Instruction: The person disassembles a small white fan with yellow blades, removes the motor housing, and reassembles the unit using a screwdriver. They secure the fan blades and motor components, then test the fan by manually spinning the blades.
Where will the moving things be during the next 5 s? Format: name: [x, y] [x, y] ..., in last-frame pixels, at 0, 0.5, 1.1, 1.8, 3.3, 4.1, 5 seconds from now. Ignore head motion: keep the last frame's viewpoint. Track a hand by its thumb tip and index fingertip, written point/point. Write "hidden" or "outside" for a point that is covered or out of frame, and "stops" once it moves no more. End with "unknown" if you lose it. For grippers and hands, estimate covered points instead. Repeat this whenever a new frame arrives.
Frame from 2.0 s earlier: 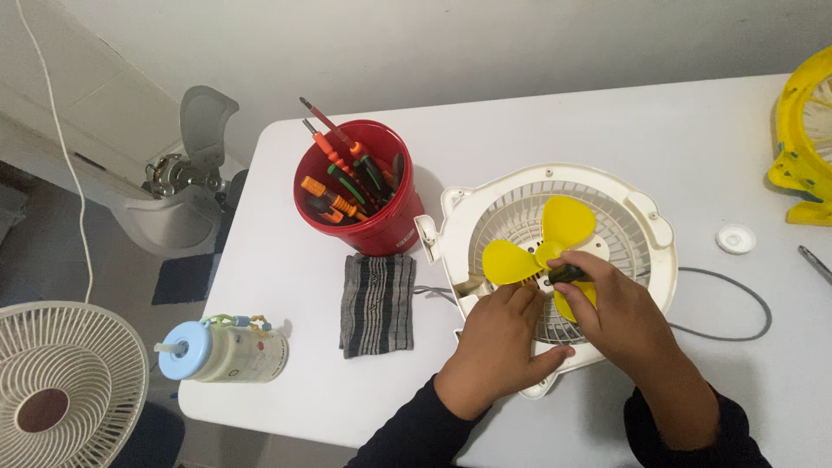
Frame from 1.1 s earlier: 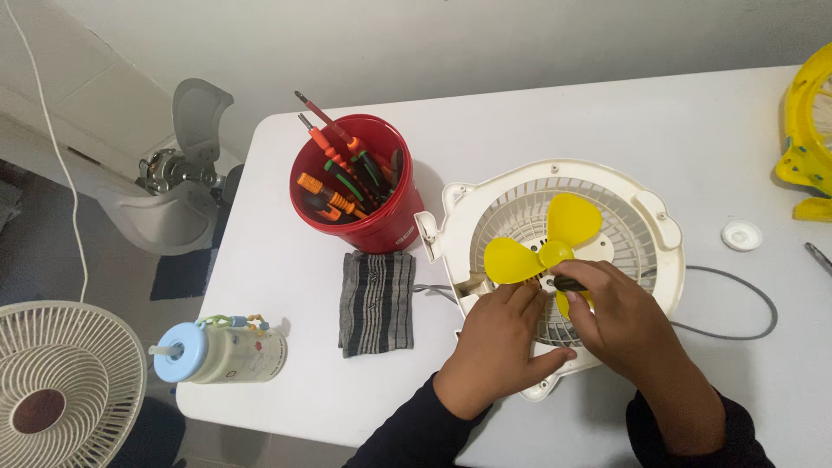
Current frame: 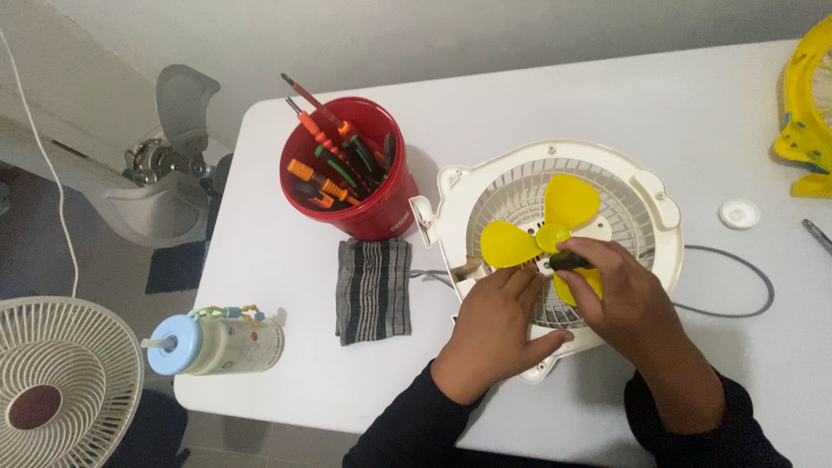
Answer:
black-handled screwdriver: [566, 261] [563, 260] [557, 256] [557, 255] [561, 272] [560, 277] [554, 279]
left hand: [568, 339]/[543, 275] [567, 340]/[540, 276] [568, 340]/[539, 276] [569, 342]/[542, 279] [563, 367]/[543, 294] stops
right hand: [560, 276]/[573, 240] [568, 273]/[570, 238] [568, 266]/[566, 237] [559, 267]/[575, 245] [562, 295]/[581, 270] [563, 296]/[574, 273] [560, 298]/[570, 276]

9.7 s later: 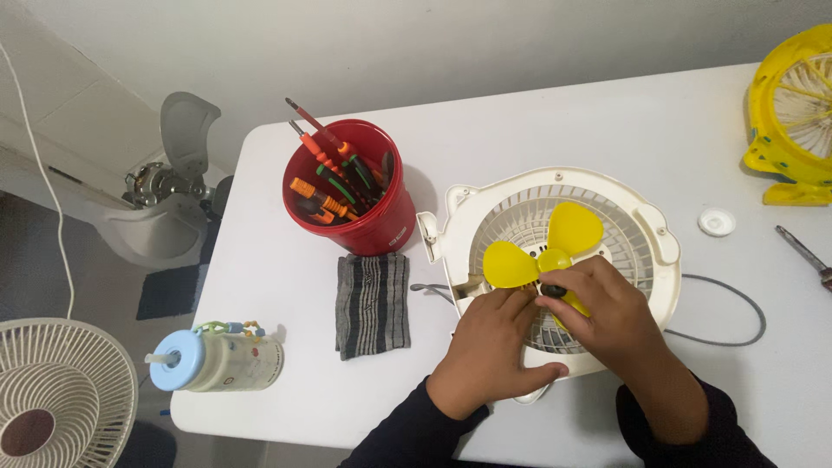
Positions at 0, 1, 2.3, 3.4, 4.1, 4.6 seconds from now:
right hand: [542, 307]/[554, 272] [552, 306]/[559, 280] [559, 303]/[572, 282] [554, 308]/[573, 278] [547, 309]/[556, 285] [553, 304]/[564, 280]

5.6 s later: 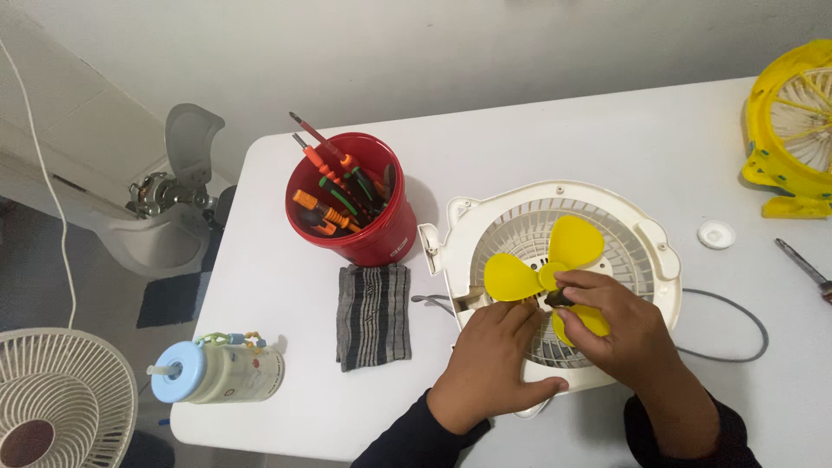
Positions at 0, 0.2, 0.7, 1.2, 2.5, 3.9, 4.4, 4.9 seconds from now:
right hand: [559, 313]/[576, 291] [559, 312]/[569, 287] [564, 308]/[568, 289] [562, 314]/[569, 290] [555, 321]/[566, 297] [560, 316]/[551, 283] [554, 313]/[561, 285] [571, 326]/[546, 290]

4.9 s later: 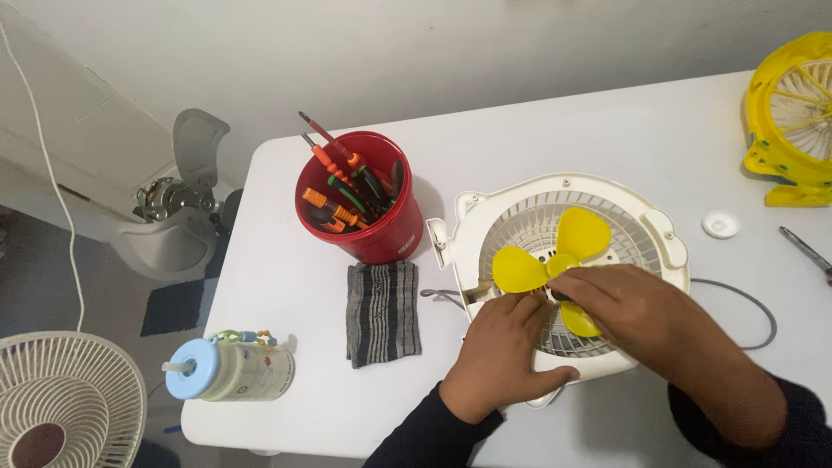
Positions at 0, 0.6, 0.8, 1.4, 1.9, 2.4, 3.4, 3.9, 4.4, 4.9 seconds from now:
right hand: [582, 313]/[557, 277] [579, 296]/[564, 264] [576, 299]/[565, 265] [563, 299]/[573, 273] [555, 311]/[554, 275] [586, 313]/[558, 290] [563, 307]/[554, 275] [579, 323]/[546, 287] [588, 317]/[570, 294] [584, 306]/[569, 288]

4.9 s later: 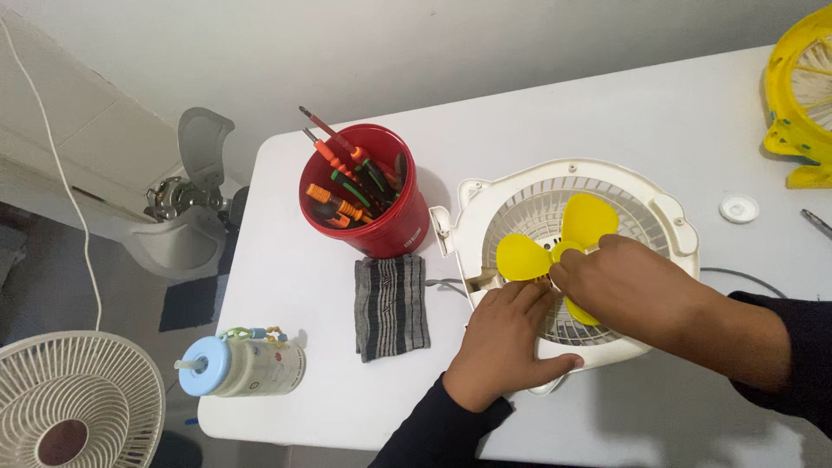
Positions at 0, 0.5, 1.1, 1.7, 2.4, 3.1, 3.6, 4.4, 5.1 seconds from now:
left hand: [577, 366]/[555, 290] [578, 362]/[555, 290] [576, 364]/[559, 287] [576, 359]/[551, 285] [574, 358]/[546, 286] [573, 354]/[548, 283] [571, 352]/[546, 283] [576, 355]/[549, 287] [558, 318]/[536, 290]
right hand: [595, 294]/[579, 276] [562, 284]/[576, 271] [593, 285]/[580, 269] [592, 281]/[589, 272] [587, 282]/[588, 276] [579, 285]/[577, 275] [581, 273]/[587, 266] [573, 281]/[576, 275] [590, 302]/[600, 278]

